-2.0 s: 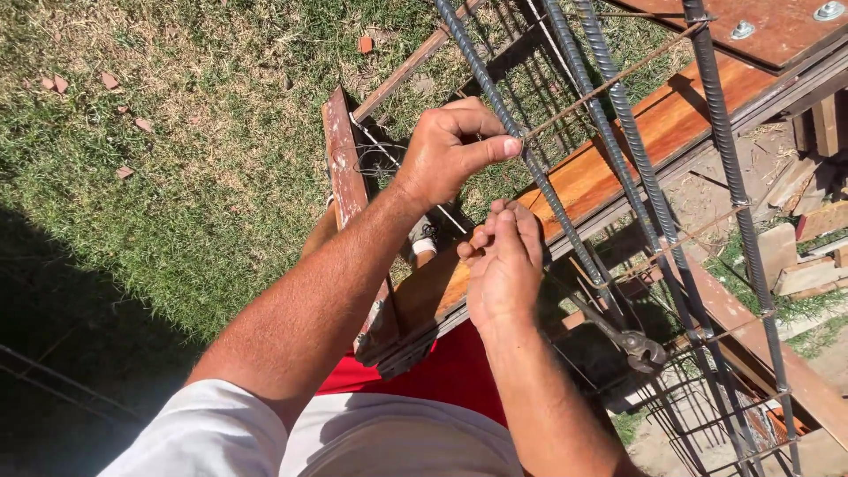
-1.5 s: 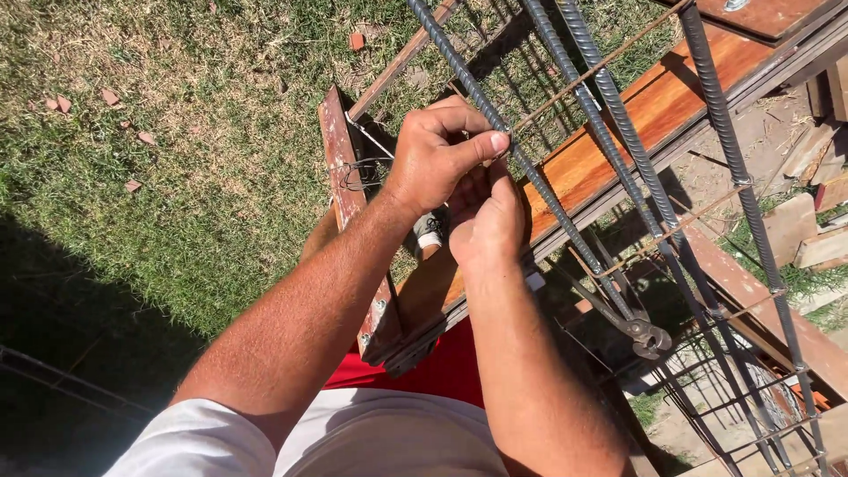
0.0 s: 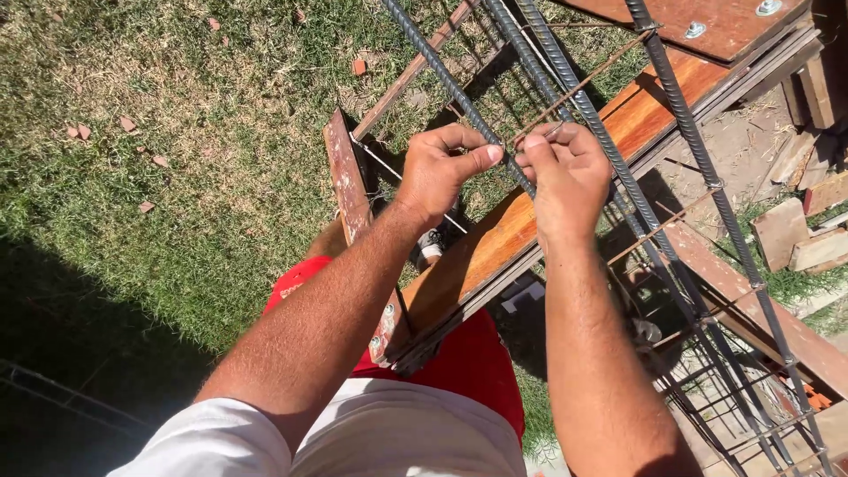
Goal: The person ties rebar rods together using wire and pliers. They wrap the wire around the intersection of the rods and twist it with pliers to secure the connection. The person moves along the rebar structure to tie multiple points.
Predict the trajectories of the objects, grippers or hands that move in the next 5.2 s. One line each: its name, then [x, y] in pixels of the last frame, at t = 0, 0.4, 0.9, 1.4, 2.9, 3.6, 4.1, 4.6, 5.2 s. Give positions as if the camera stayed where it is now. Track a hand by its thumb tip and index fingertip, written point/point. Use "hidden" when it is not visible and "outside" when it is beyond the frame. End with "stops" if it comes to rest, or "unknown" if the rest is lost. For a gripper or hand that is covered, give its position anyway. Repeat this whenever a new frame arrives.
long-handled steel pliers: [639, 326] [639, 326] [639, 326] [639, 326] [639, 326] [639, 326] [639, 326] [639, 326] [598, 260]
coiled bundle of tie wire: [376, 201] [382, 201] [364, 208] [341, 213] [280, 161] [427, 192] [554, 219] [524, 232] [473, 189]
left hand: [501, 148]/[491, 141] [505, 150]/[493, 141] [505, 149]/[495, 141] [510, 154]/[500, 144] [464, 175]/[476, 173] [547, 120]/[526, 142] [511, 191]/[504, 190] [515, 198]/[505, 212] [446, 194]/[468, 188]
right hand: [533, 133]/[542, 127] [540, 124]/[544, 120] [525, 128]/[526, 127] [532, 122]/[543, 141] [496, 161]/[485, 165] [476, 134]/[467, 137] [484, 122]/[473, 115] [527, 323]/[526, 332] [571, 260]/[574, 255]

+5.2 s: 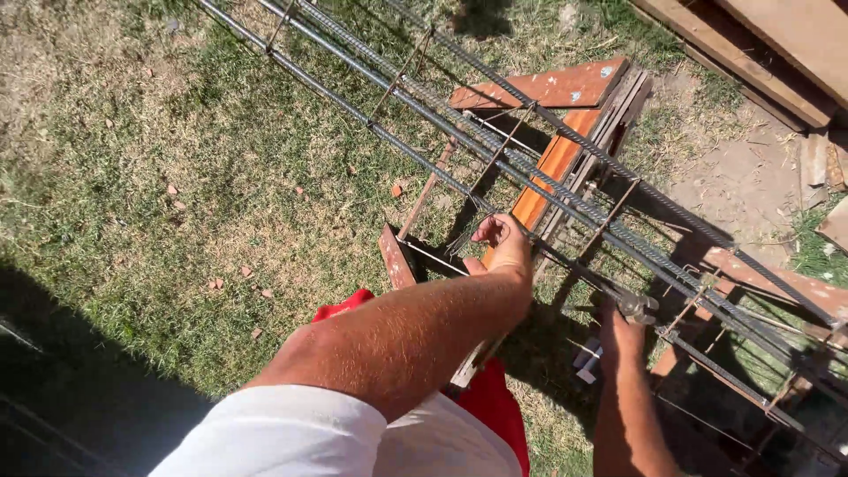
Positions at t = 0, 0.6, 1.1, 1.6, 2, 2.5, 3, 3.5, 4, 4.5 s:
long-handled steel pliers: [620, 297] [573, 336] [447, 440] [362, 334] [421, 279] [438, 248] [443, 257] [435, 221] [451, 269] [426, 222]
coiled bundle of tie wire: [464, 238] hidden hidden [508, 255] stops

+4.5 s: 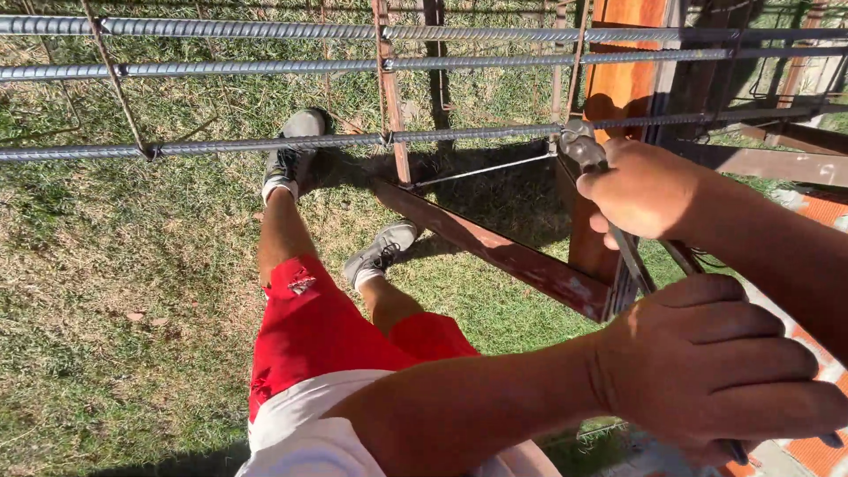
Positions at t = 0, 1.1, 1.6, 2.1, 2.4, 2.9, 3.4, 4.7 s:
long-handled steel pliers: [643, 252] [622, 239] [601, 238] [544, 248] [555, 262] [576, 275] [601, 268] [657, 253]
coiled bundle of tie wire: [700, 182] [700, 182] [700, 182] [700, 182] [700, 182] [555, 278] [500, 246] [495, 245]
right hand: [582, 181]/[584, 167] [580, 218]/[591, 223] [568, 225]/[540, 214] [519, 209]/[535, 241] [537, 234]/[523, 239] [565, 254]/[545, 251] [590, 228]/[573, 227] [631, 249]/[627, 234]

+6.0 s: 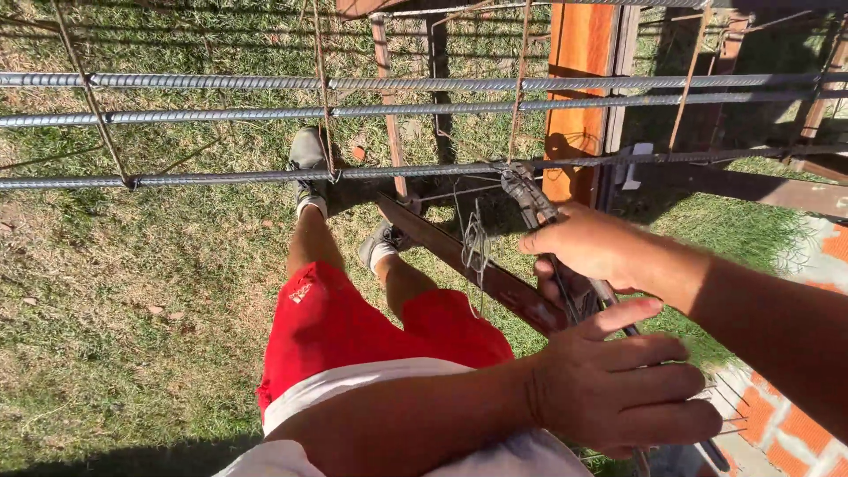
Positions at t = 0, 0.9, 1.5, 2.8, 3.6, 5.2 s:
long-handled steel pliers: [572, 272] [542, 277] [545, 272] [551, 280] [549, 294] outside
coiled bundle of tie wire: [474, 245] [474, 245] [474, 245] [474, 245] hidden outside
left hand: [691, 421]/[706, 418] [591, 464]/[566, 435] [609, 475]/[623, 466] outside/[647, 471] outside/[593, 474] outside
right hand: [519, 243]/[540, 230] [502, 233]/[503, 242] [495, 226]/[510, 254] [498, 235]/[524, 250] [513, 222]/[498, 227] outside

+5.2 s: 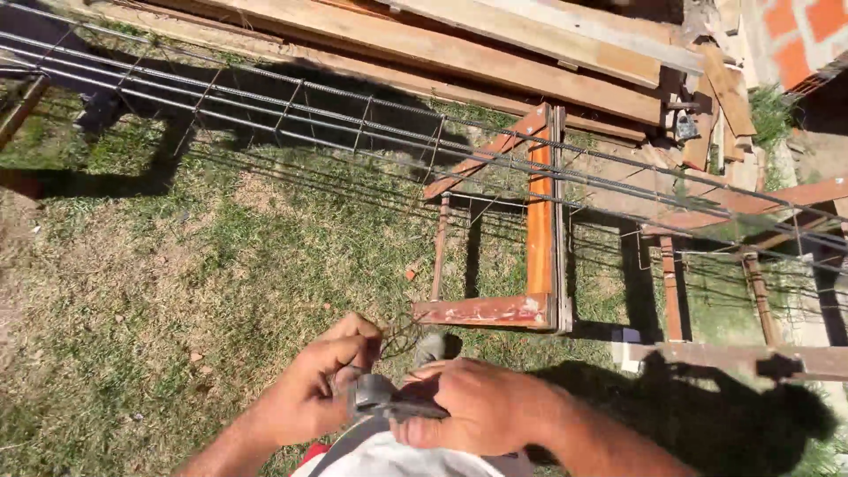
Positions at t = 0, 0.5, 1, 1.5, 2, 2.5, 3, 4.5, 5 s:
long-handled steel pliers: [384, 404] [589, 331] [747, 274] outside [723, 227] [714, 235] stops
coiled bundle of tie wire: [394, 338] [351, 367] [569, 447] [603, 355] [663, 392] [744, 368] [667, 268] hidden hidden
left hand: [371, 401]/[350, 390] [369, 378]/[356, 386] [573, 375]/[557, 377] [599, 280]/[608, 296] [630, 296]/[639, 295] [713, 250]/[753, 285] [712, 331]/[722, 279] unknown

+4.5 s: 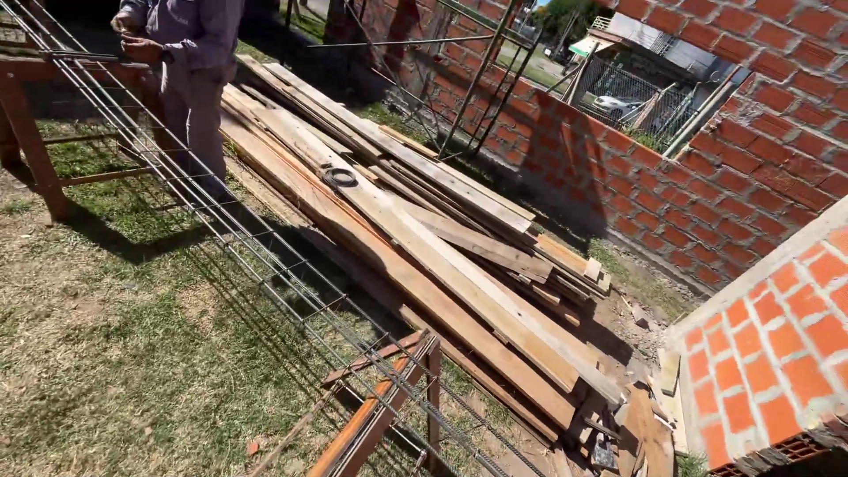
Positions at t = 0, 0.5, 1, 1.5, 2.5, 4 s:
short piece of tie wire: hidden hidden outside outside [400, 453] [394, 422]

